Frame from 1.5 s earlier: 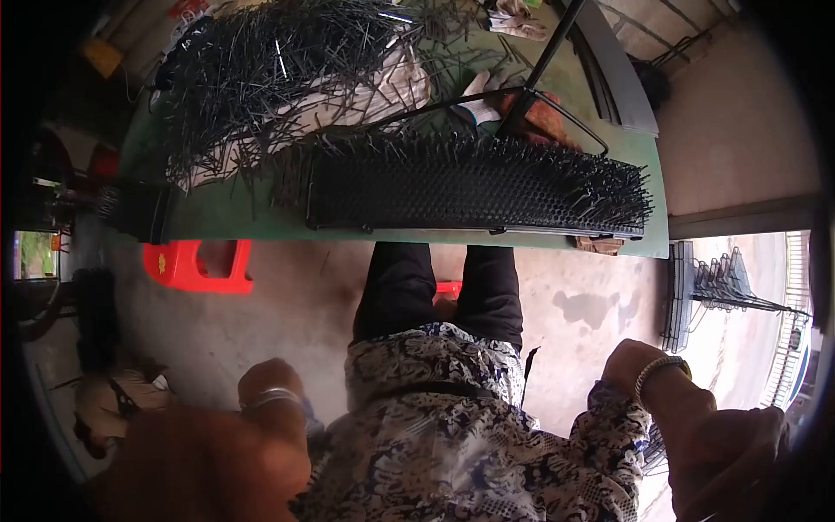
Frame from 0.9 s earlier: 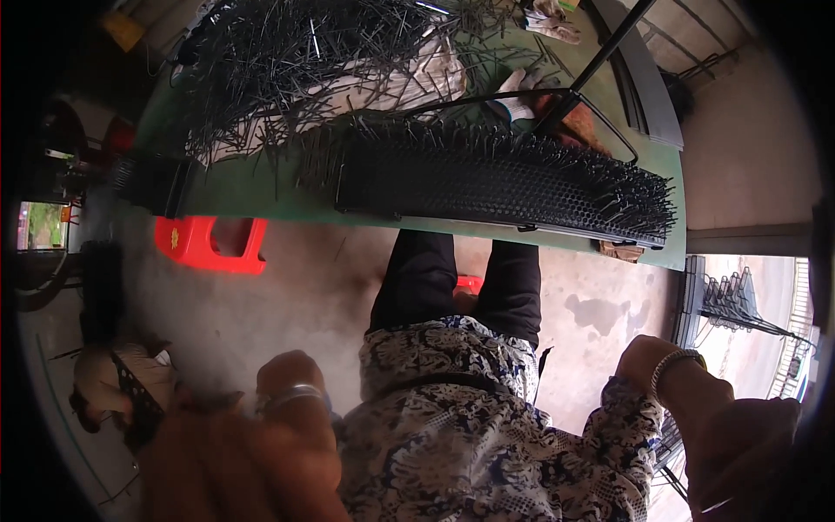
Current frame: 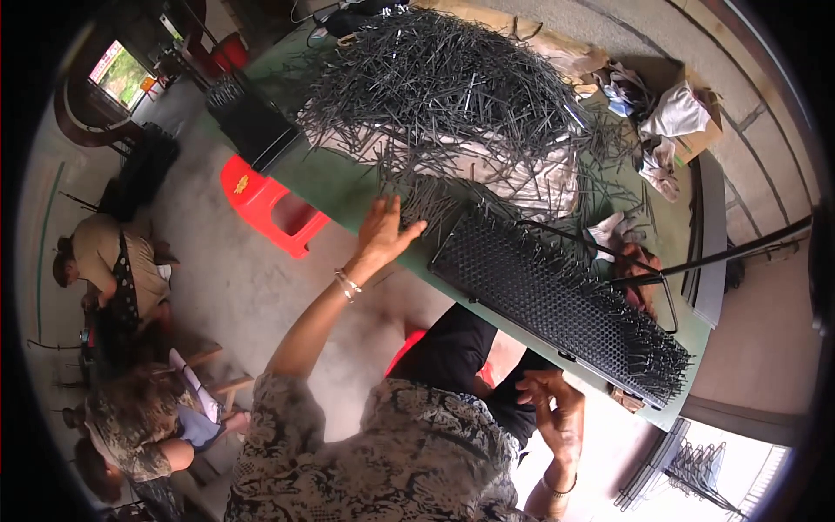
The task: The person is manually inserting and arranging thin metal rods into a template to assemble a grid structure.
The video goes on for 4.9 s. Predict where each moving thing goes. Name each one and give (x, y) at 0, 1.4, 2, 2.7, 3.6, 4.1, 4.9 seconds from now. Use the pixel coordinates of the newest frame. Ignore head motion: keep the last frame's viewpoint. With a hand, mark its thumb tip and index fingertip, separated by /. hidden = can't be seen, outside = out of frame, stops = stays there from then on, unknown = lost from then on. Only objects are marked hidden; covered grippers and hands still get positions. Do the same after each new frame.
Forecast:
bundle of thin metal rods: (423, 204) (431, 177) (436, 164) (395, 175) (550, 366) (543, 369) (538, 367)
left hand: (422, 223)/(395, 194) (425, 190)/(418, 192) (448, 183)/(443, 187) (404, 168)/(415, 174) (560, 380)/(554, 390) (558, 380)/(550, 391) (553, 376)/(556, 389)
right hand: (535, 385)/(531, 378) (481, 375)/(478, 372) (438, 187)/(481, 150) (409, 179)/(416, 158) (585, 375)/(576, 380) (596, 385)/(595, 384) (649, 340)/(651, 338)

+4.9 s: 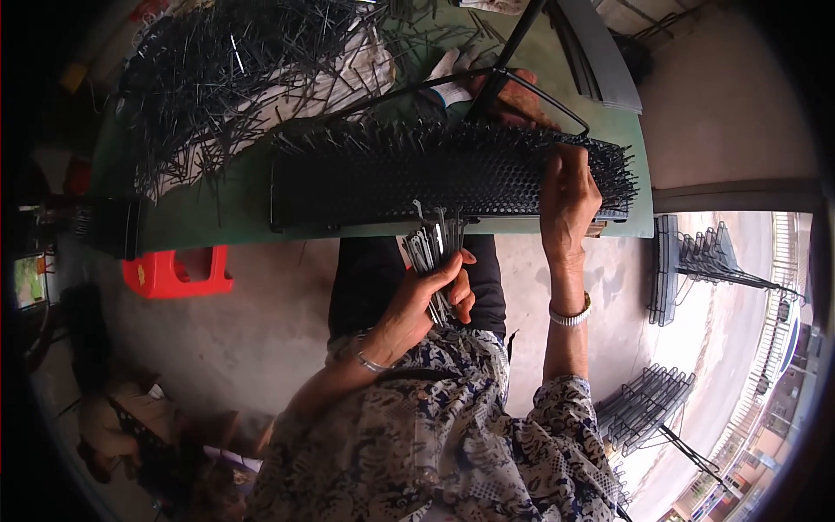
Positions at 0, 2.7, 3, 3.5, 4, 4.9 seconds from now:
bundle of thin metal rods: (434, 254) hidden hidden (451, 251) (457, 249) (463, 242)
thin metal rod: hidden hidden hidden (491, 239) (512, 246) (555, 159)

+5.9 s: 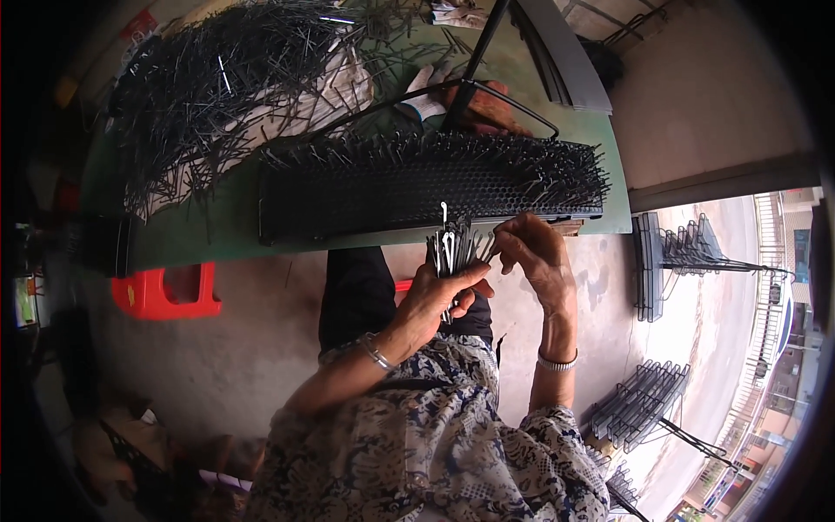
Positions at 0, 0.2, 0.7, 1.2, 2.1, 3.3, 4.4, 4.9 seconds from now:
thin metal rod: (488, 249) (489, 261) (533, 204) hidden hidden hidden hidden hidden
left hand: (482, 266)/(486, 272) (480, 261)/(484, 270) (464, 240)/(472, 247) (464, 244)/(472, 249) (470, 249)/(477, 261) (475, 250)/(485, 257) (483, 248)/(486, 255) (482, 246)/(485, 257)
right hand: (504, 232)/(502, 232) (505, 239)/(504, 240) (556, 179)/(554, 179) (555, 174)/(553, 171) (545, 171)/(544, 169) (521, 205)/(520, 194) (538, 183)/(540, 184) (521, 241)/(519, 238)

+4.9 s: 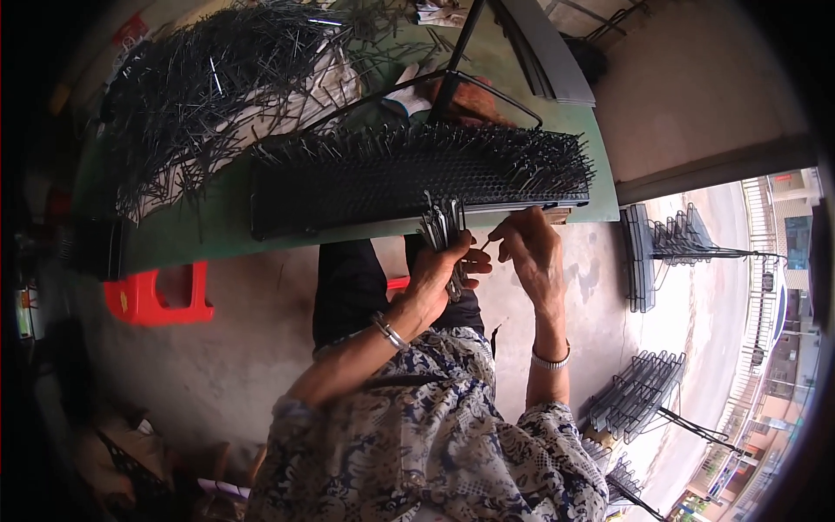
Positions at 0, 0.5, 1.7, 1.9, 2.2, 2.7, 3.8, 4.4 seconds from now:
bundle of thin metal rods: (445, 232) (446, 236) (456, 238) (447, 229) (440, 227) (457, 237) stops
thin metal rod: (485, 244) (530, 197) hidden hidden hidden hidden hidden hidden
thin metal rod: hidden hidden (488, 238) (507, 220) (538, 201) hidden hidden hidden
thin metal rod: hidden hidden hidden hidden hidden hidden (496, 238) (526, 213)
left hand: (471, 234)/(474, 245) (474, 237)/(477, 249) (486, 245)/(488, 255) (475, 230)/(482, 239) (459, 227)/(468, 233) (477, 240)/(483, 248) (485, 247)/(490, 253) (483, 248)/(486, 254)
right hand: (510, 227)/(508, 223) (547, 180)/(550, 182) (508, 217)/(506, 219) (546, 205)/(545, 204) (553, 185)/(553, 185) (541, 179)/(542, 182) (507, 225)/(505, 228) (553, 195)/(551, 191)

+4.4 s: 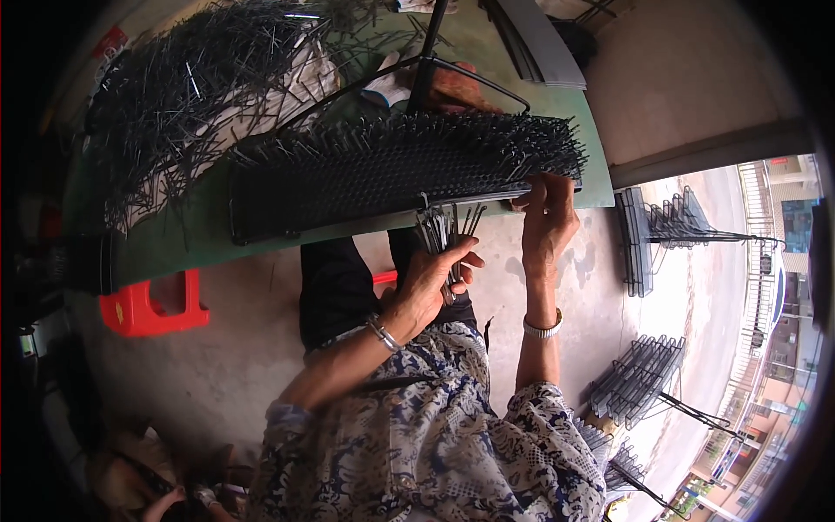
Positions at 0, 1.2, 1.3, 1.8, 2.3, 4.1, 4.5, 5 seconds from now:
bundle of thin metal rods: (444, 236) (437, 238) (437, 237) (429, 231) (425, 223) stops
thin metal rod: hidden hidden hidden (470, 222) (489, 162) hidden hidden hidden
left hand: (470, 241)/(474, 247) (468, 240)/(472, 246) (469, 240)/(473, 244) (462, 228)/(471, 231) (445, 216)/(459, 223) (450, 226)/(454, 238) stops
right hand: (542, 183)/(540, 179) (512, 187)/(515, 186) (487, 202)/(484, 202) (484, 199)/(480, 203) (511, 138)/(508, 136) (485, 127)/(483, 123) (473, 130)/(471, 128) (478, 133)/(475, 133)

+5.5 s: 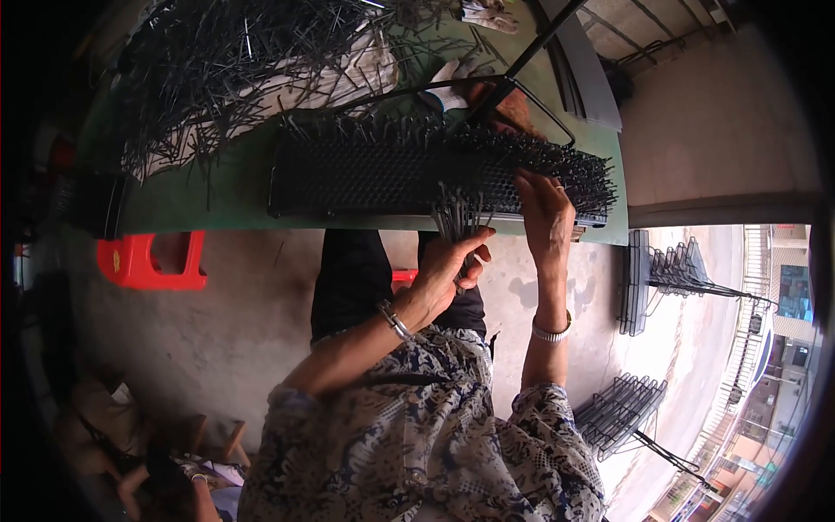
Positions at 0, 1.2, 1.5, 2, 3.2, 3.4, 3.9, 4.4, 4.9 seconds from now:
right hand: (527, 182)/(527, 169) (559, 172)/(557, 167) (546, 175)/(544, 169) (518, 203)/(515, 197) (565, 167)/(561, 164) (552, 167)/(549, 164) (542, 158)/(541, 151) (537, 156)/(538, 155) (531, 170)/(532, 160)

